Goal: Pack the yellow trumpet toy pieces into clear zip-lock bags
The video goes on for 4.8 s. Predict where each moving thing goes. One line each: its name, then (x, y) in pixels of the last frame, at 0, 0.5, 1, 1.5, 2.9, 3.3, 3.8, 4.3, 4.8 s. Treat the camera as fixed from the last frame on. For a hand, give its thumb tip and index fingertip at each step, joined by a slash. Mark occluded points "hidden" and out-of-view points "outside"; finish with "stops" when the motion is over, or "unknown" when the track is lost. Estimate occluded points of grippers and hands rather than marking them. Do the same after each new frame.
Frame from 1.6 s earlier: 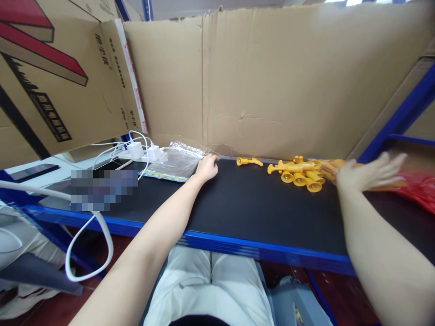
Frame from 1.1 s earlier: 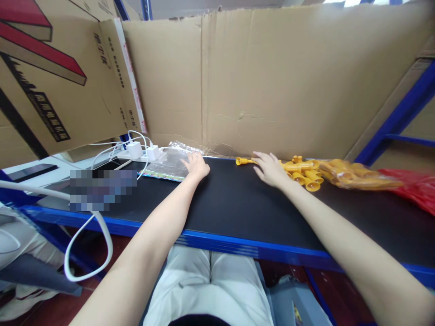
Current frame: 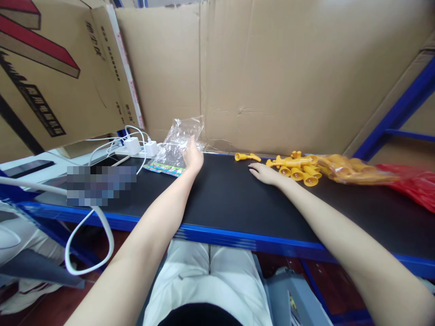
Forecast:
clear zip-lock bag with colorful header: (180, 145) (225, 162) (213, 159) (212, 159) (212, 159) (212, 159) (212, 159) (208, 160) (210, 162)
yellow toy trumpet piece: (281, 163) (281, 163) (281, 164) (280, 164) (256, 153) (250, 168) (256, 169) (249, 165) (245, 168)
left hand: (195, 150)/(195, 135) (229, 176)/(240, 174) (220, 169)/(220, 167) (218, 168)/(218, 164) (219, 168)/(219, 164) (219, 168)/(218, 164) (219, 168)/(219, 165) (215, 167)/(214, 168) (216, 164)/(214, 167)
right hand: (250, 170)/(247, 167) (250, 170)/(246, 168) (258, 165)/(255, 163) (266, 169)/(263, 167) (247, 159)/(249, 146) (243, 171)/(243, 170) (263, 173)/(264, 169) (255, 168)/(259, 166) (255, 174)/(253, 169)

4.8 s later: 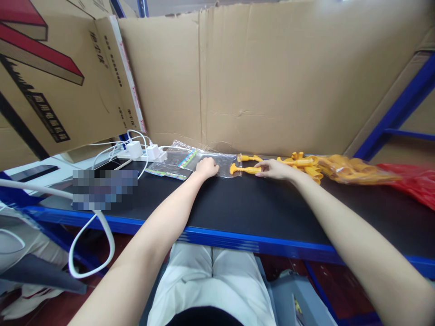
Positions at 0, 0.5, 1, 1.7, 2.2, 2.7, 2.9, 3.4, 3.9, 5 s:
clear zip-lock bag with colorful header: (211, 164) (211, 165) (209, 164) (222, 169) (232, 168) (245, 172) (244, 172) (238, 171) (235, 169) (234, 170)
yellow toy trumpet piece: (246, 169) (247, 174) (245, 171) (237, 173) (237, 170) (231, 171) (229, 172) (225, 174) (219, 175) (219, 175)
left hand: (216, 166)/(214, 170) (234, 173)/(225, 173) (230, 175)/(226, 176) (228, 161)/(227, 162) (206, 162)/(204, 159) (217, 169)/(221, 163) (214, 168)/(219, 164) (217, 166)/(218, 162) (211, 167)/(212, 157) (211, 168)/(211, 158)
right hand: (256, 175)/(254, 170) (257, 178)/(255, 176) (251, 177)/(253, 174) (245, 178)/(245, 176) (247, 176)/(247, 174) unknown

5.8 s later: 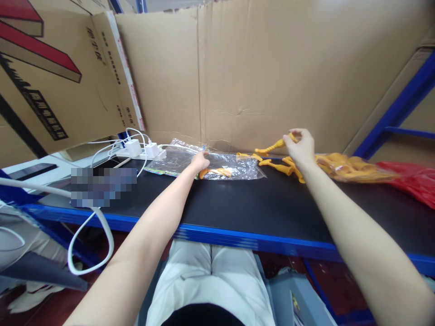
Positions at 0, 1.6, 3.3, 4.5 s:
yellow toy trumpet piece: (277, 144) (242, 167) (225, 165) (229, 168)
left hand: (208, 165)/(208, 155) (213, 167)/(217, 157) (217, 163)/(215, 158) (230, 166)/(229, 163)
right hand: (284, 136)/(287, 132) (247, 171)/(251, 174) (241, 171)/(241, 170) (243, 181)/(235, 179)

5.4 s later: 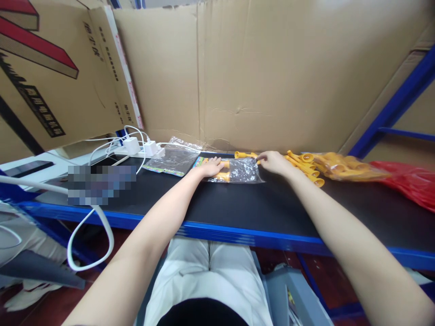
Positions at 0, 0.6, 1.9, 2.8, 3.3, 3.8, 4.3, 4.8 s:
yellow toy trumpet piece: (272, 167) (268, 167) (263, 171) (249, 164) (244, 165) (239, 166) (232, 167) (231, 165)
right hand: (260, 162)/(255, 161) (268, 170)/(264, 162) (270, 172)/(265, 171) (253, 167)/(255, 169) (249, 169)/(251, 170) (246, 171)/(245, 172) (249, 168)/(239, 165) (247, 168)/(242, 166)

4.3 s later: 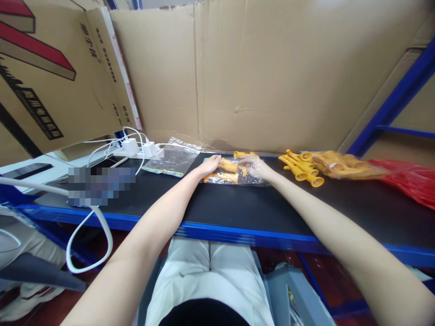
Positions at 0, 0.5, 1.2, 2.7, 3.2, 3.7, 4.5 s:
clear zip-lock bag with colorful header: (231, 170) (231, 170) (229, 169) (221, 163) stops
yellow toy trumpet piece: (293, 168) (293, 168) (293, 168) (269, 168) (258, 168) (259, 170) (260, 160)
left hand: (221, 155)/(224, 159) (220, 156)/(222, 159) (226, 166)/(224, 169) (216, 162)/(216, 163) stops
right hand: (248, 168)/(239, 165) (247, 168)/(241, 166) (244, 177)/(238, 176) (263, 166)/(265, 163) (253, 164)/(251, 168) (265, 172)/(258, 170) (273, 160)/(269, 161)

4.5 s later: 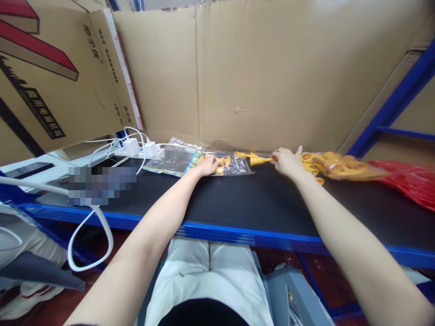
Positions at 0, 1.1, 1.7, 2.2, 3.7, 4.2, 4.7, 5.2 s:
clear zip-lock bag with colorful header: (221, 164) (225, 167) (229, 169) (231, 169) (231, 168) stops
yellow toy trumpet piece: (260, 160) (245, 168) (250, 169) (247, 167) (235, 171) (229, 168) stops
yellow toy trumpet piece: (313, 177) (313, 177) (313, 177) (313, 177) (313, 177) (313, 177) (290, 176) (262, 168)
left hand: (217, 162)/(216, 164) (222, 161)/(220, 164) (222, 164)/(220, 162) (222, 162)/(221, 163) (220, 152)/(219, 155) (215, 163)/(219, 162) stops
right hand: (273, 161)/(270, 161) (251, 171)/(250, 172) (259, 171)/(255, 171) (252, 171)/(248, 170) (245, 169)/(246, 174) (269, 163)/(269, 164) (282, 169)/(280, 170) (268, 169)/(264, 168)

